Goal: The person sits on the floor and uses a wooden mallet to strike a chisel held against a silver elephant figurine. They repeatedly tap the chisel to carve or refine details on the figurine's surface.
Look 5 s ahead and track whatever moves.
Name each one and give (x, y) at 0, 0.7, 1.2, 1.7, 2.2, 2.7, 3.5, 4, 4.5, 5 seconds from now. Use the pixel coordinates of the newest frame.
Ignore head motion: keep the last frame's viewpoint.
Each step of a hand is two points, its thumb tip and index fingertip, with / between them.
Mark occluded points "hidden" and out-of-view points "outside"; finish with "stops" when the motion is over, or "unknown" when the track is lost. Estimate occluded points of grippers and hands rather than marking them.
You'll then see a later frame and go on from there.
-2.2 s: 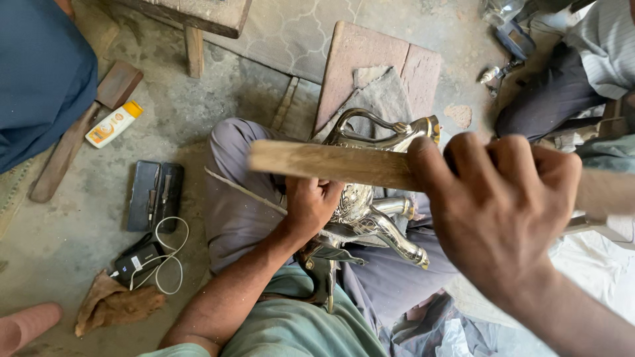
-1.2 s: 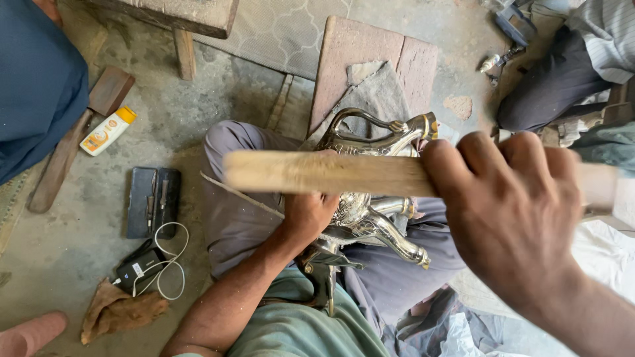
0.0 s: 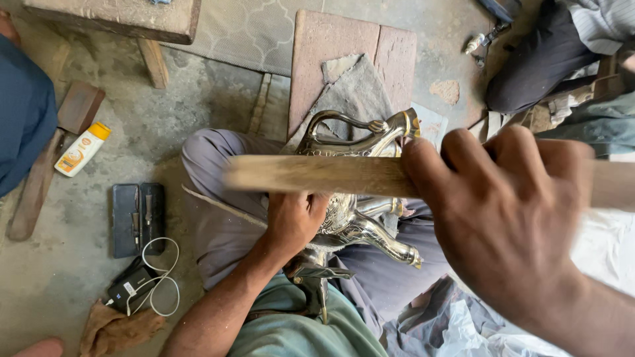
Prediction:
wooden stick mallet: (432, 178) (430, 173) (435, 172) (489, 171) (500, 262) (457, 269) (417, 260) (435, 263) (465, 273) (444, 269)
small metal chisel: hidden hidden hidden (264, 140) (380, 171) (381, 192) (379, 198) (378, 195) (374, 194) (370, 192)
left hand: (332, 188)/(323, 173) (332, 191)/(332, 168) (349, 189)/(338, 180) (286, 148)/(266, 131) (370, 168)/(404, 156) (370, 181)/(393, 187) (364, 179)/(388, 187) (362, 183)/(386, 186) (355, 185)/(384, 186) (355, 182)/(376, 182)
right hand: (423, 166)/(437, 158) (419, 145)/(439, 141) (433, 154)/(441, 147) (463, 222)/(491, 226) (424, 289)/(456, 275) (391, 284)/(423, 278) (382, 289)/(412, 277) (383, 286)/(418, 274) (387, 285)/(426, 275) (393, 284)/(435, 275)

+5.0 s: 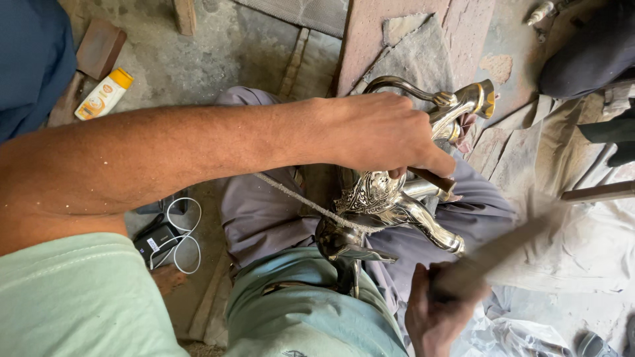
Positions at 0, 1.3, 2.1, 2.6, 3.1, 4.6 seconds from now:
wooden stick mallet: (486, 263) (556, 267) (518, 200) (538, 156) (525, 186) (544, 246)
small metal chisel: (427, 176) (429, 167) (423, 152) (395, 133) (346, 130) (323, 187)
left hand: (410, 161)/(436, 165) (412, 149)/(451, 147) (401, 138)/(443, 141) (395, 151)/(402, 125) (351, 140)/(347, 130) (334, 195)/(326, 175)
right hand: (425, 271)/(474, 267) (476, 265)/(519, 255) (505, 256)/(551, 237) (542, 233)/(571, 196) (533, 223)/(569, 202) (480, 252)/(487, 243)

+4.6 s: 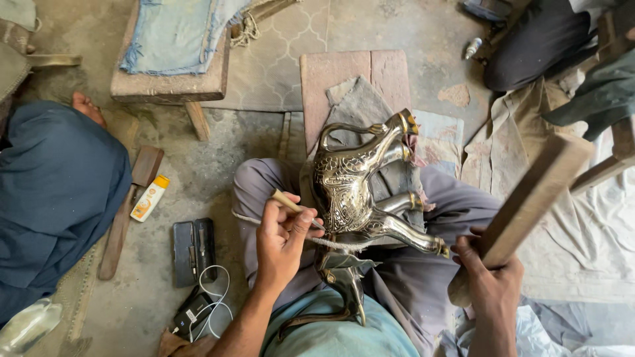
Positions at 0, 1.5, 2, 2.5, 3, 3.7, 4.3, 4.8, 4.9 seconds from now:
wooden stick mallet: (518, 220) (501, 203) (530, 156) (466, 72) (467, 75) (459, 83) (446, 125) (497, 95) (480, 122)
small metal chisel: (298, 209) (305, 147) (324, 152) (334, 153) (336, 154) (339, 151) (342, 151) (350, 154) (350, 154)
left hand: (306, 213)/(299, 201) (320, 149)/(306, 133) (337, 162)/(325, 141) (346, 162)/(335, 145) (346, 163)/(333, 153) (346, 164)/(338, 143) (347, 165)/(342, 141) (351, 171)/(351, 149) (352, 173)/(352, 148)
right hand: (463, 242)/(472, 234) (466, 224)/(477, 227) (496, 190)/(526, 182) (457, 123)/(465, 86) (458, 122)/(463, 91) (468, 125)/(472, 86) (477, 128)/(476, 100) (485, 140)/(498, 117) (496, 145)/(501, 117)

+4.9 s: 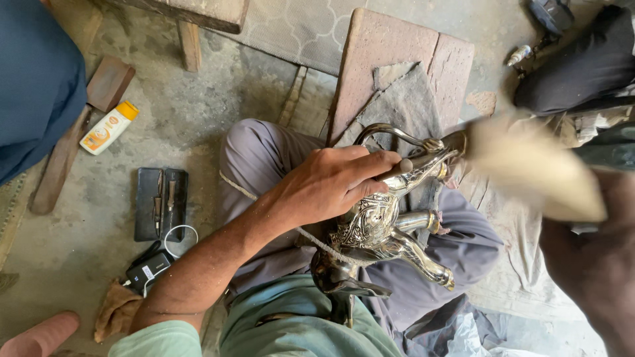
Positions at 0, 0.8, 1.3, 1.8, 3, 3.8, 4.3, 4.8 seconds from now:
wooden stick mallet: (546, 178) (516, 191) (604, 184) (517, 192) (425, 133) (427, 147) (434, 145) (440, 152)
small metal chisel: (393, 172) (396, 179) (399, 182) (389, 174) (360, 172) (364, 173) (369, 171) (371, 173)
left hand: (387, 193)/(400, 167) (387, 197)/(408, 171) (385, 196)/(410, 176) (385, 187)/(402, 168) (369, 191)/(359, 175) (370, 189)/(365, 171) (374, 192)/(368, 172) (375, 195)/(374, 171)
right hand: (551, 209)/(576, 185) (543, 202)/(572, 185) (539, 222)/(557, 213) (553, 236)/(574, 217) (494, 192)/(504, 144) (500, 181)/(501, 145) (512, 178)/(509, 143) (508, 180)/(508, 148)

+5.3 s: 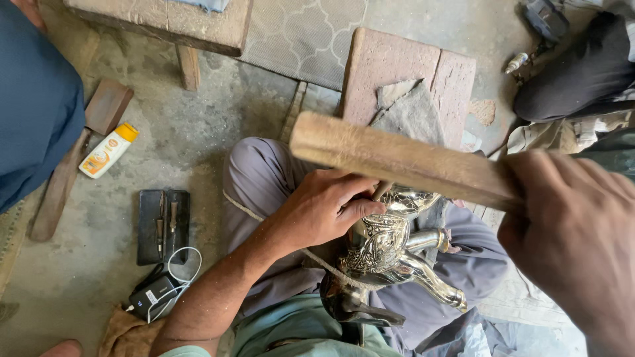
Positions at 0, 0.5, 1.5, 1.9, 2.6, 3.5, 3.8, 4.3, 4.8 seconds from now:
wooden stick mallet: (437, 171) (471, 129) (392, 63) (407, 135) (503, 211) (547, 92) (427, 135) (401, 120) (415, 140)
small metal chisel: (380, 191) (384, 185) (345, 176) (358, 179) (398, 203) (363, 171) (359, 174) (346, 175) (341, 174)
left hand: (383, 208)/(384, 182) (381, 207)/(384, 183) (365, 194)/(352, 176) (371, 202)/(365, 185) (375, 202)/(406, 190) (371, 196)/(369, 167) (372, 195)/(363, 176) (362, 194)/(353, 181) (355, 184)/(344, 177)
right hand: (514, 193)/(520, 158) (505, 198)/(531, 161) (481, 139)/(496, 80) (496, 158)/(480, 123) (527, 248)/(556, 238) (527, 204)/(540, 180) (507, 152)/(498, 128) (453, 107)/(447, 99) (487, 154)/(472, 119)

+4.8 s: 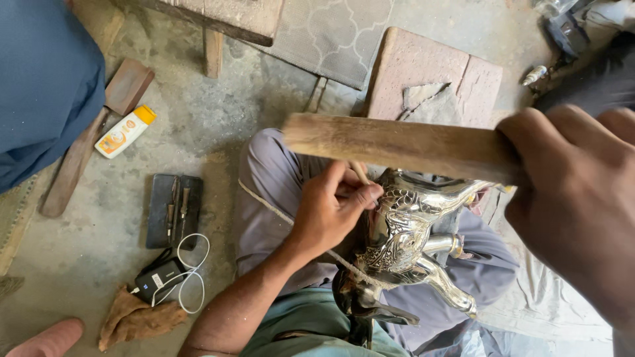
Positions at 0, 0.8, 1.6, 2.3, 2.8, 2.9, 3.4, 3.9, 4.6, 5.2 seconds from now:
wooden stick mallet: (446, 152) (479, 186) (539, 147) (523, 165) (465, 198) (472, 192) (593, 252) (545, 101) (586, 91) (509, 156)
small metal chisel: (363, 178) (400, 195) (402, 200) (404, 202) (403, 204) (393, 193) (385, 187) (387, 184) (385, 186) (384, 189)
left hand: (378, 189)/(365, 181) (400, 212)/(408, 186) (399, 221)/(404, 198) (399, 219)/(405, 198) (398, 218)/(406, 194) (396, 209)/(401, 191) (389, 209)/(390, 183) (393, 208)/(387, 190) (391, 209)/(388, 189) (388, 211)/(389, 192)
right hand: (519, 171)/(509, 137) (522, 232)/(555, 206) (519, 241)/(565, 228) (511, 246)/(549, 236) (508, 243)/(539, 224) (507, 238)/(539, 222) (575, 222)/(583, 223) (556, 165)/(552, 140) (566, 179)/(559, 146) (555, 194)/(546, 155)

